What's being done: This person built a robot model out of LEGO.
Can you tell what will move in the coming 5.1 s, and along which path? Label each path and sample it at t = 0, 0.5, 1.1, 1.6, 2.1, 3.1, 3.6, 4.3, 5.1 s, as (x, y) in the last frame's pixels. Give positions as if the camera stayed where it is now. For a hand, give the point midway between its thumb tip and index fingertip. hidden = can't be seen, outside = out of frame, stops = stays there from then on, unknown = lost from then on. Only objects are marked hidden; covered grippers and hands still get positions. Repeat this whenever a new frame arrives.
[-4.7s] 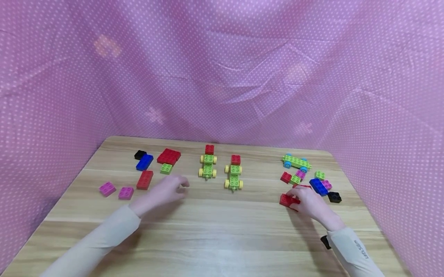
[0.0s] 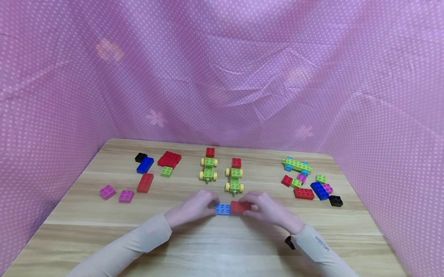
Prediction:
left hand: (216, 209) (215, 208) (215, 208) (216, 209) (215, 208) (215, 208) (215, 208) (216, 208) (208, 196)

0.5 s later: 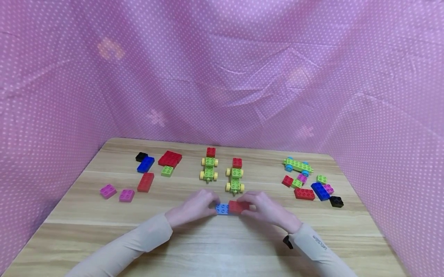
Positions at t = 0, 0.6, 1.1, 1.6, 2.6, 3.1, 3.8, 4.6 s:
left hand: (216, 208) (216, 208) (216, 209) (216, 209) (216, 208) (216, 208) (216, 208) (208, 196)

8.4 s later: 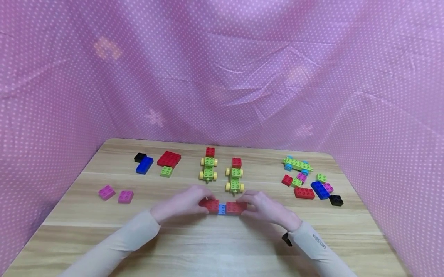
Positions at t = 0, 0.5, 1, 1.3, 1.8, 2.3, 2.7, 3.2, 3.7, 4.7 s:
red 2x4 brick: (209, 205) (214, 206) stops
left hand: (210, 206) (215, 207) (216, 207) (217, 208) (218, 209) (218, 209) (219, 208) (219, 209) (218, 208) (218, 188)

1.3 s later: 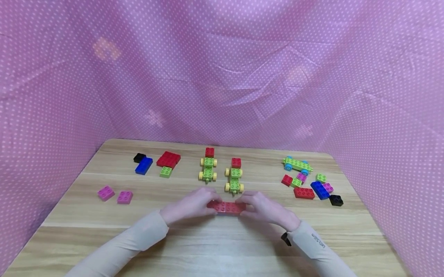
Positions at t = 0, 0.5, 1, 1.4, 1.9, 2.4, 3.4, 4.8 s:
left hand: (216, 208) (217, 209) (218, 209) (219, 208) (218, 209) (218, 209) (217, 189) (205, 158)

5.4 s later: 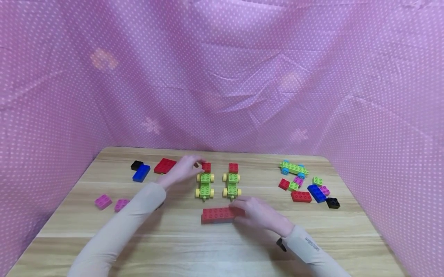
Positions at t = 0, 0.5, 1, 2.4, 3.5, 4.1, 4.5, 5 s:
light blue 2x4 brick: (223, 222) (230, 201) (231, 178) (221, 170) (221, 169) (221, 169) (222, 170) (222, 176)
red 2x4 brick: (232, 213) (241, 195) (242, 172) (230, 163) (231, 163) (231, 162) (232, 164) (232, 169)
red 2x4 brick: (212, 215) (220, 195) (222, 171) (212, 164) (212, 163) (212, 162) (213, 164) (213, 169)
right hand: (229, 213) (235, 195) (236, 172) (225, 163) (230, 163) (230, 162) (231, 164) (232, 169)

